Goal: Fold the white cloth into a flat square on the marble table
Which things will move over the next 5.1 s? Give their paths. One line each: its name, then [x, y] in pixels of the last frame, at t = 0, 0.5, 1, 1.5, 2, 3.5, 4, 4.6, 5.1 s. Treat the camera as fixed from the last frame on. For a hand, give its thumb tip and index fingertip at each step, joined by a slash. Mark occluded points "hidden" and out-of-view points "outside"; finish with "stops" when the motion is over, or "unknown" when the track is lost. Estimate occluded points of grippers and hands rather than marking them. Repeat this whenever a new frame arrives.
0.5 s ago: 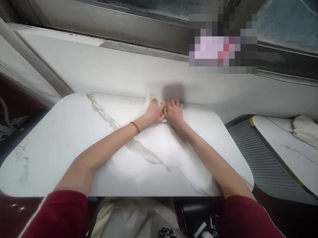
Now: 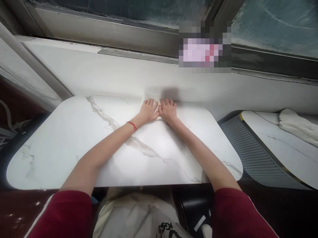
folded white cloth: [159, 108] [154, 127] [139, 170] [133, 135] [128, 113] [92, 155] [98, 111] [83, 113] [73, 147]
left hand: [157, 111]/[156, 104] [155, 130]/[154, 119] [141, 168]/[134, 152] [131, 130]/[127, 126] [124, 122]/[125, 113] [96, 138]/[85, 132] [96, 108]/[96, 107] [84, 103]/[84, 101] [78, 122]/[70, 121]
right hand: [160, 106]/[161, 101] [157, 124]/[157, 115] [142, 163]/[143, 152] [136, 130]/[135, 119] [130, 109]/[131, 103] [92, 167]/[89, 154] [102, 122]/[98, 116] [88, 124]/[86, 119] [65, 162]/[67, 146]

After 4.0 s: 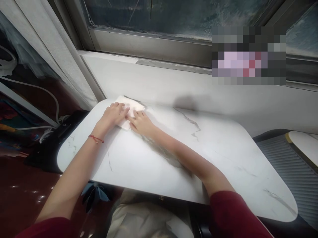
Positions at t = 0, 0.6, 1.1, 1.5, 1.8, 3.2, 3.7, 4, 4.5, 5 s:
folded white cloth: [127, 112] [115, 113] [106, 143] [118, 150] [146, 125] [155, 140] [157, 151] [161, 141] [178, 121] [194, 150]
left hand: [127, 110]/[125, 109] [117, 104]/[116, 102] [111, 121]/[105, 120] [131, 126]/[125, 125] [143, 120]/[142, 118] [153, 136]/[150, 133] [158, 143]/[153, 141] [160, 139]/[158, 135] [178, 123]/[174, 118] [192, 152]/[191, 149]
right hand: [130, 123]/[126, 117] [118, 124]/[116, 119] [100, 155]/[102, 142] [117, 160]/[123, 147] [146, 130]/[148, 127] [154, 147]/[155, 134] [160, 156]/[158, 143] [166, 147]/[165, 135] [184, 123]/[183, 118] [201, 148]/[202, 147]

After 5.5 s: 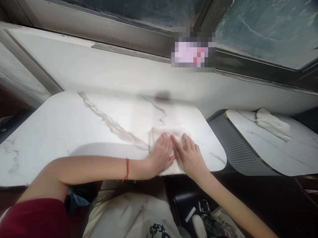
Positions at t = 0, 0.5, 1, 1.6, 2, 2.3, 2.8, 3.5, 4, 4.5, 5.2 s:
folded white cloth: [169, 151] [172, 124] [176, 111] [176, 110] [188, 136] [203, 156] [192, 125] [177, 108] [177, 108] [174, 131] [161, 136]
left hand: [173, 155]/[170, 139] [176, 127]/[173, 115] [180, 112]/[176, 103] [180, 113]/[177, 104] [193, 140]/[190, 126] [208, 163]/[206, 146] [195, 128]/[193, 118] [181, 110]/[178, 103] [180, 110]/[177, 103] [176, 133]/[174, 121] [164, 138]/[162, 124]
right hand: [176, 149]/[172, 135] [177, 122]/[173, 114] [180, 108]/[177, 102] [181, 109]/[178, 103] [195, 135]/[192, 124] [209, 158]/[206, 141] [196, 123]/[194, 116] [181, 107]/[179, 101] [181, 107]/[179, 102] [177, 127]/[176, 119] [165, 132]/[164, 124]

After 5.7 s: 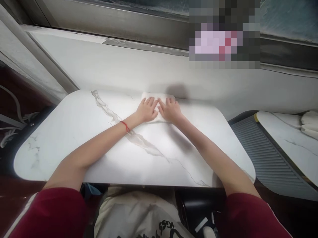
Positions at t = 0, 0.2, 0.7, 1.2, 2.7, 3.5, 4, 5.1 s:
folded white cloth: [158, 107] [156, 106] [155, 104] [155, 135] [128, 103] [97, 149] [73, 132] [116, 126]
left hand: [154, 110]/[156, 101] [153, 108]/[155, 99] [153, 107]/[154, 99] [147, 134]/[147, 128] [122, 109]/[123, 106] [100, 136]/[90, 131] unknown
right hand: [159, 106]/[159, 98] [158, 104]/[157, 97] [160, 103]/[158, 95] [155, 132]/[154, 119] [128, 108]/[131, 99] [95, 166]/[98, 144] [75, 144]/[72, 134] [126, 133]/[117, 122]

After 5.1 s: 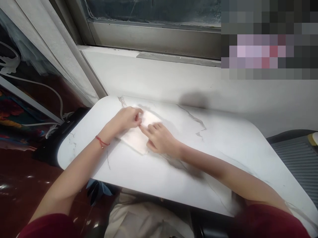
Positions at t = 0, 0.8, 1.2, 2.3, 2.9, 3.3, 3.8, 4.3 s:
folded white cloth: [139, 130] [162, 141] [164, 121] [155, 145] [166, 158] [186, 128] [198, 116] [197, 116]
left hand: [138, 120]/[142, 116] [155, 139]/[158, 135] [156, 130]/[161, 123] [154, 135]/[157, 129] [166, 144]/[165, 141] [182, 121]/[183, 121] [196, 111]/[195, 111] [196, 111]/[195, 110]
right hand: [149, 139]/[141, 127] [167, 152]/[166, 151] [166, 130]/[168, 121] [149, 152]/[155, 137] [158, 164]/[165, 146] [192, 130]/[189, 124] [201, 117]/[200, 110] [202, 117]/[199, 110]

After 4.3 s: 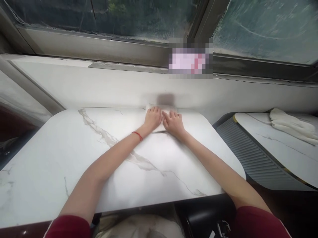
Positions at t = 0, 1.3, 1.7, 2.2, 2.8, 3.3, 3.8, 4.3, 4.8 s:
folded white cloth: [161, 118] [164, 121] [186, 145] [210, 158] [192, 119] [184, 115] [192, 147] [179, 160] [161, 124]
left hand: [160, 114]/[159, 113] [162, 119]/[161, 116] [186, 140]/[182, 137] [213, 162]/[206, 150] [197, 124]/[190, 115] [192, 117]/[185, 110] [196, 152]/[189, 140] [186, 162]/[178, 145] [160, 128]/[157, 119]
right hand: [165, 118]/[163, 112] [168, 123]/[167, 117] [190, 144]/[190, 139] [220, 158]/[216, 150] [200, 120]/[195, 117] [194, 115]/[189, 110] [200, 146]/[197, 139] [188, 152]/[180, 143] [164, 123]/[161, 118]

